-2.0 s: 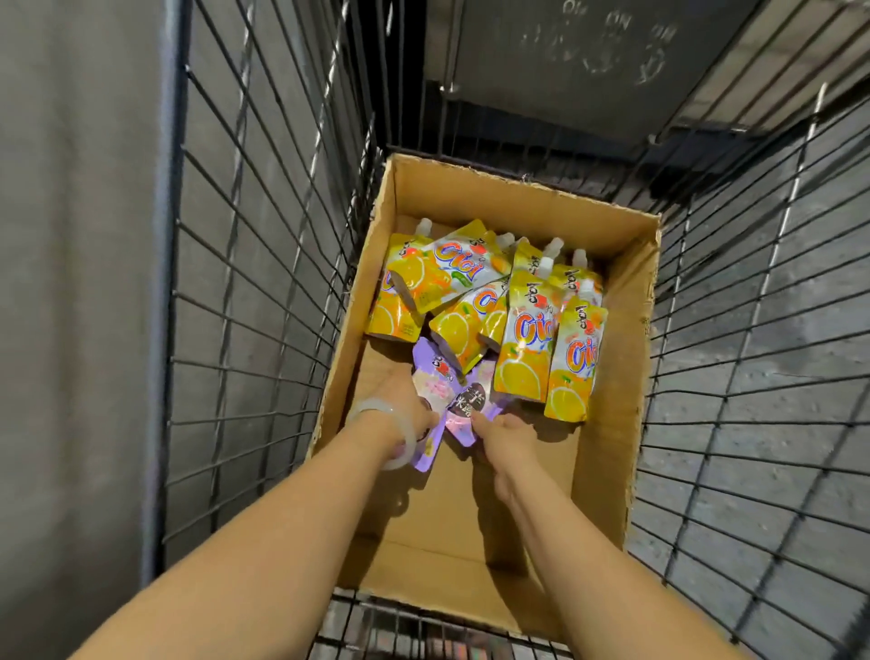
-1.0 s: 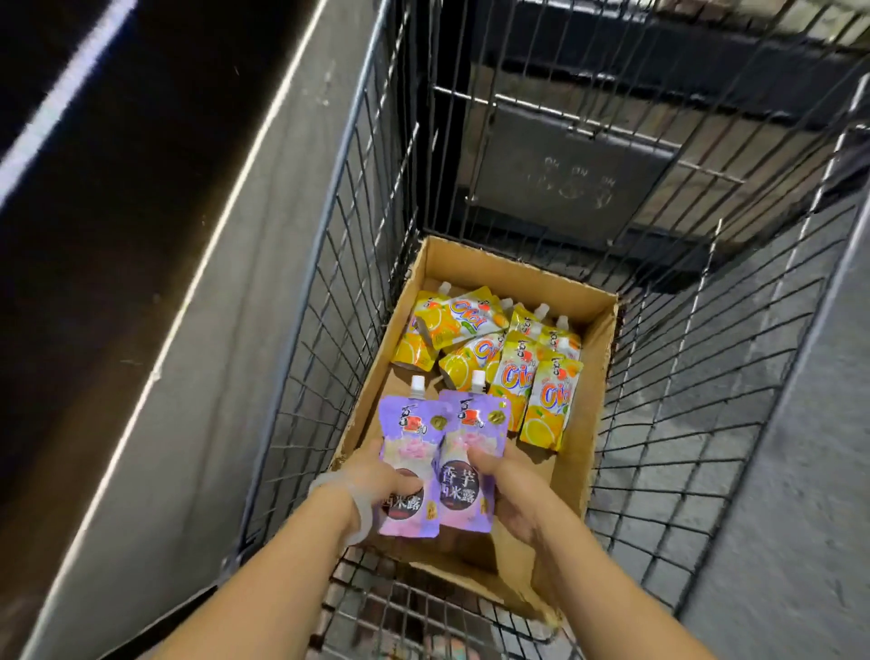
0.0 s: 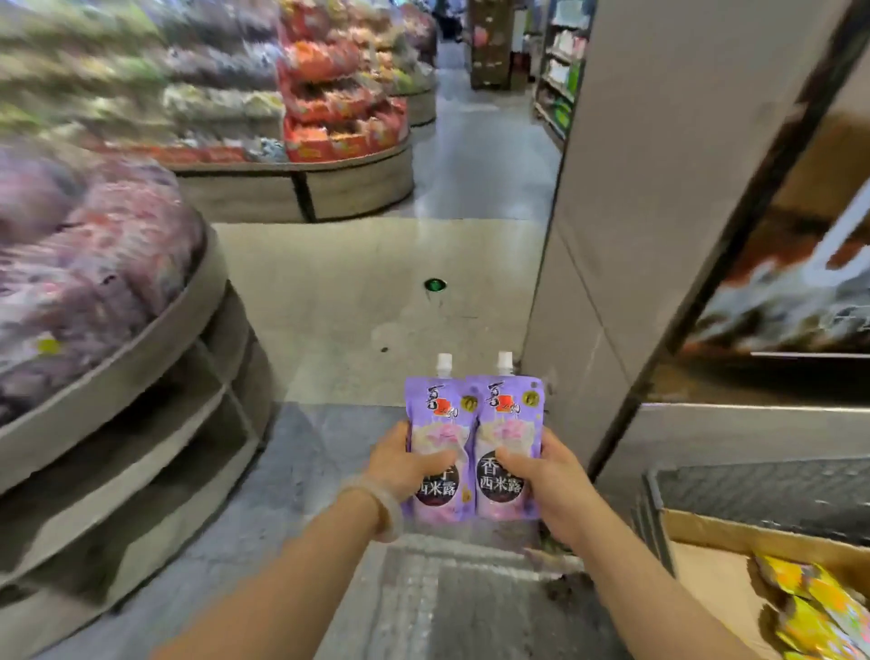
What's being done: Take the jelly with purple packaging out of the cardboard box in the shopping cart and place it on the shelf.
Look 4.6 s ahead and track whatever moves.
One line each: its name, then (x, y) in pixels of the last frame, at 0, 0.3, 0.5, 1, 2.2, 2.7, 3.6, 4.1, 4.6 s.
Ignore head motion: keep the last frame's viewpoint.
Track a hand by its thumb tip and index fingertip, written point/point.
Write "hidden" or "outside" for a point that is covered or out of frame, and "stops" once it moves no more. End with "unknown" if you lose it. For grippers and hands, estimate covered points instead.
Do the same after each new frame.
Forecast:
purple jelly pouch: (440, 448) outside outside outside outside outside outside outside hidden
purple jelly pouch: (507, 446) (140, 489) outside outside outside outside outside outside hidden
left hand: (465, 461)/(447, 436) (60, 542)/(44, 505) outside outside outside outside outside outside outside
right hand: (495, 459)/(495, 432) (131, 512)/(137, 474) outside outside outside outside outside outside outside

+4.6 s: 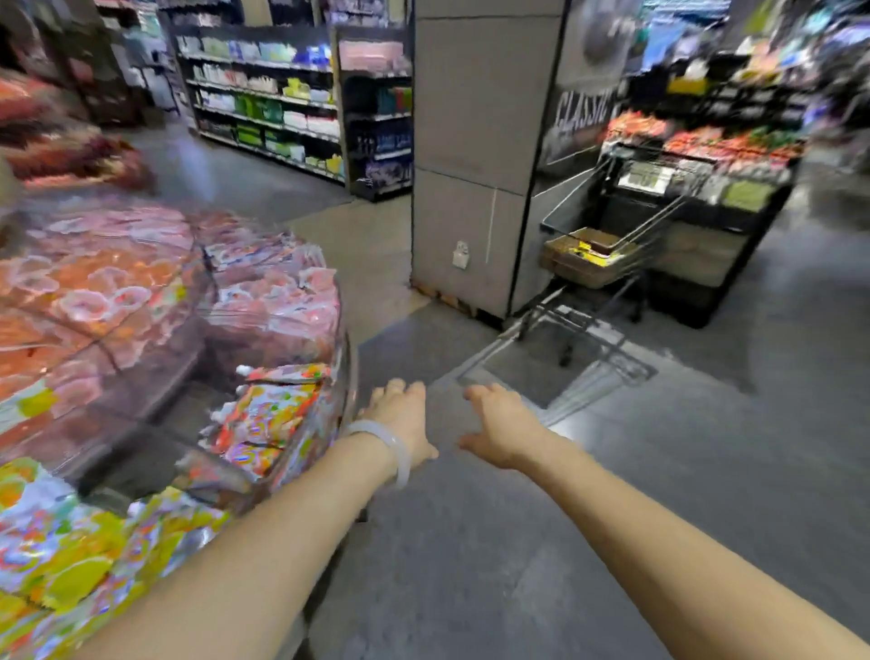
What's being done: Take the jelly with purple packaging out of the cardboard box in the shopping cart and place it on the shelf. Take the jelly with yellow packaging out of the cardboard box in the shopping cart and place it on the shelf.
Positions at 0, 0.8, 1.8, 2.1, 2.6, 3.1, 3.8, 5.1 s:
yellow jelly pouch: hidden hidden (603, 259) (603, 259) (603, 259) (604, 259) (597, 267) (662, 186)
yellow jelly pouch: hidden hidden (616, 264) (616, 264) (616, 264) (616, 267) (609, 269) (676, 190)
left hand: (440, 451)/(417, 383) (558, 279)/(556, 253) (583, 198)/(582, 191) (589, 197)/(590, 192) (592, 225)/(590, 224) (603, 254)/(595, 256) (599, 261)/(594, 264) (662, 181)/(664, 181)
right hand: (452, 439)/(464, 390) (570, 283)/(582, 266) (589, 202)/(594, 199) (595, 203)/(601, 201) (603, 231)/(608, 235) (606, 260)/(617, 270) (597, 262)/(611, 272) (666, 186)/(682, 187)

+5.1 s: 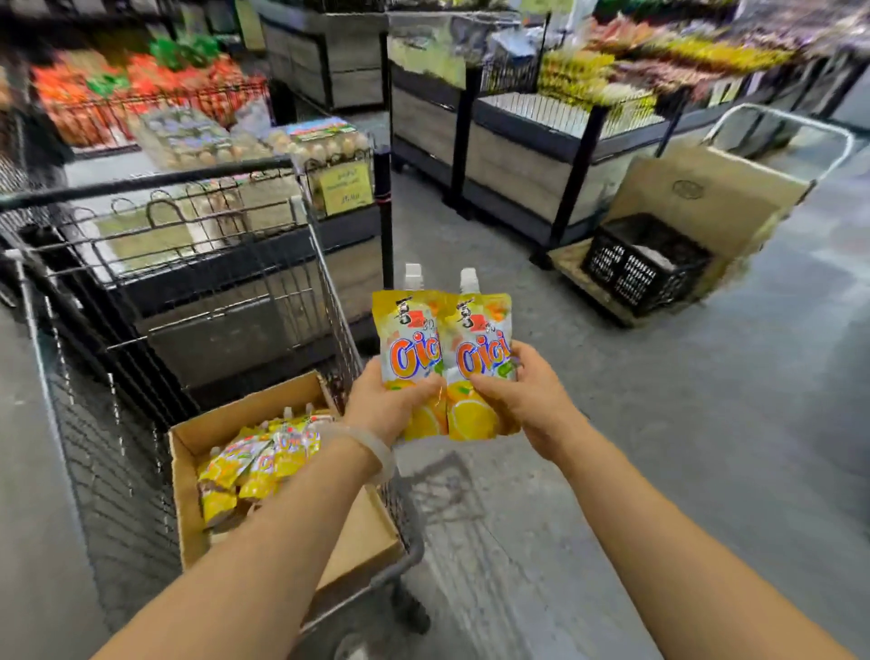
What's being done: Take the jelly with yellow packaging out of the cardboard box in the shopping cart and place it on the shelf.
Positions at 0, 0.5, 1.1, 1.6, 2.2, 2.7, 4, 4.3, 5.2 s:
yellow jelly pouch: (412, 362) outside hidden hidden hidden hidden hidden hidden hidden
yellow jelly pouch: (480, 365) outside hidden hidden hidden hidden hidden hidden hidden
left hand: (448, 380)/(425, 358) outside unknown
right hand: (467, 381)/(486, 348) outside unknown

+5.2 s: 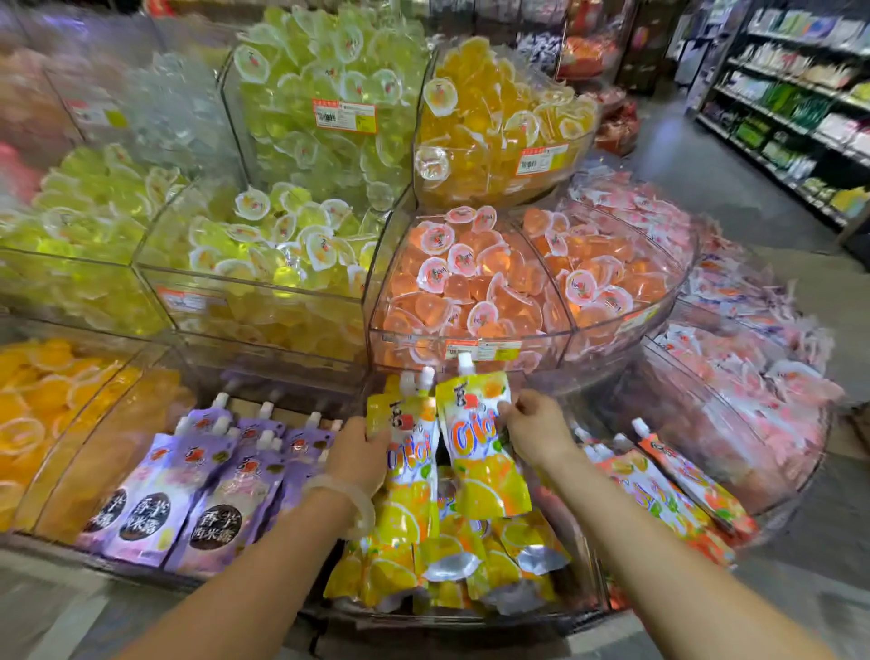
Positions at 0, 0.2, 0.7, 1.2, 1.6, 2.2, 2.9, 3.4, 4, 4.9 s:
yellow jelly pouch: (480, 442) (476, 428) (477, 421) (465, 423) (478, 410) (475, 415) (467, 417) (467, 417) hidden hidden
yellow jelly pouch: (405, 460) (405, 459) (408, 433) (410, 435) (430, 426) (429, 426) (414, 429) (414, 429) hidden hidden
left hand: (384, 425)/(382, 436) (381, 424)/(383, 439) (383, 411)/(391, 426) (386, 415)/(386, 430) (419, 428)/(416, 447) (412, 454)/(410, 467) (424, 582)/(448, 502) (449, 503)/(443, 426) outside outside
right hand: (501, 402)/(510, 419) (503, 402)/(510, 420) (506, 406)/(515, 423) (488, 420)/(483, 432) (482, 440)/(499, 441) (487, 458)/(492, 436) (442, 567)/(455, 498) (470, 490)/(483, 449) outside outside

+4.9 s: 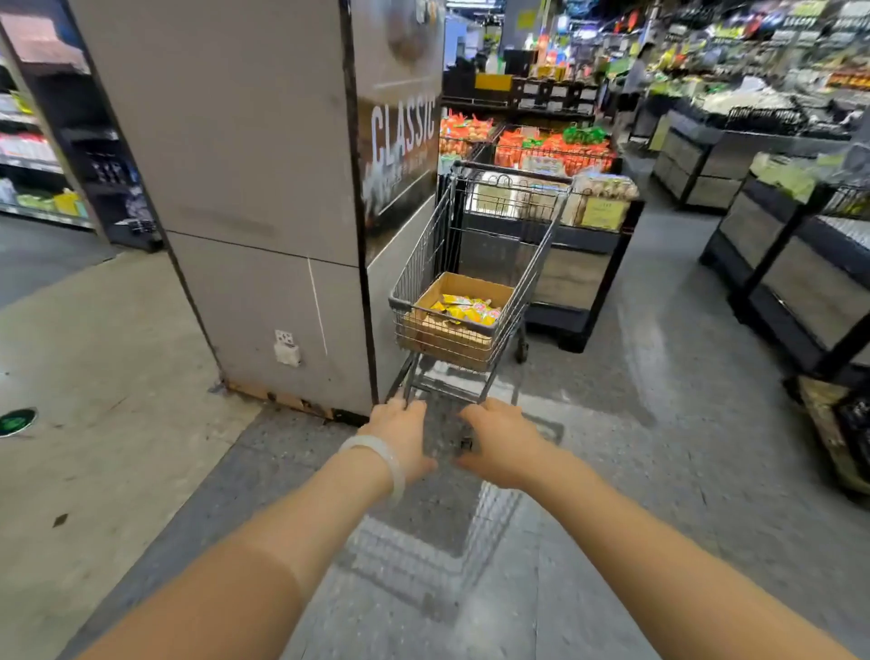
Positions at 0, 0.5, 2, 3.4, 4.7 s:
yellow jelly pouch: hidden (466, 242) (463, 290) (463, 239) outside
yellow jelly pouch: hidden (481, 252) (476, 299) (482, 239) outside
left hand: (438, 457)/(422, 407) (454, 293)/(447, 276) (459, 301)/(454, 300) (465, 257)/(459, 254) outside
right hand: (452, 456)/(462, 421) (469, 292)/(475, 280) (466, 308)/(479, 313) (475, 250)/(475, 247) outside

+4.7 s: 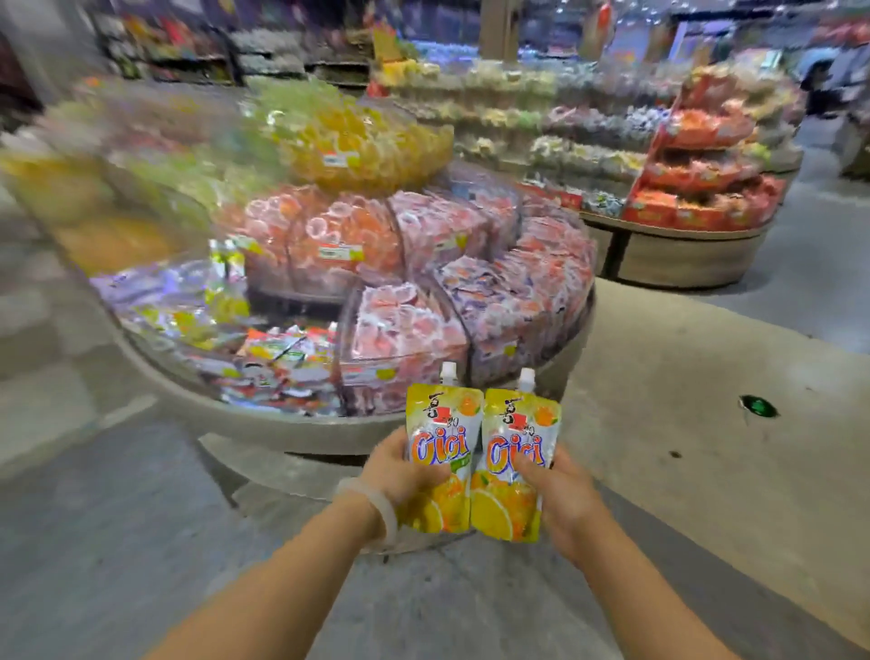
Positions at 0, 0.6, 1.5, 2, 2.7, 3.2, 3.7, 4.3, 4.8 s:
yellow jelly pouch: (440, 457) (150, 318) (172, 266) (188, 276) (172, 262) (155, 253) hidden hidden hidden
yellow jelly pouch: (515, 463) (217, 309) (222, 282) (215, 278) (211, 276) (186, 255) hidden hidden hidden
left hand: (450, 481)/(441, 445) (168, 333)/(159, 319) (200, 284)/(203, 282) (203, 294)/(197, 303) (190, 293)/(192, 291) (232, 281)/(252, 255) (381, 478)/(431, 453) outside outside
right hand: (508, 458)/(503, 439) (215, 308)/(212, 296) (227, 282)/(249, 289) (221, 283)/(236, 288) (206, 287)/(234, 291) (243, 279)/(263, 265) (400, 531)/(451, 521) outside unknown

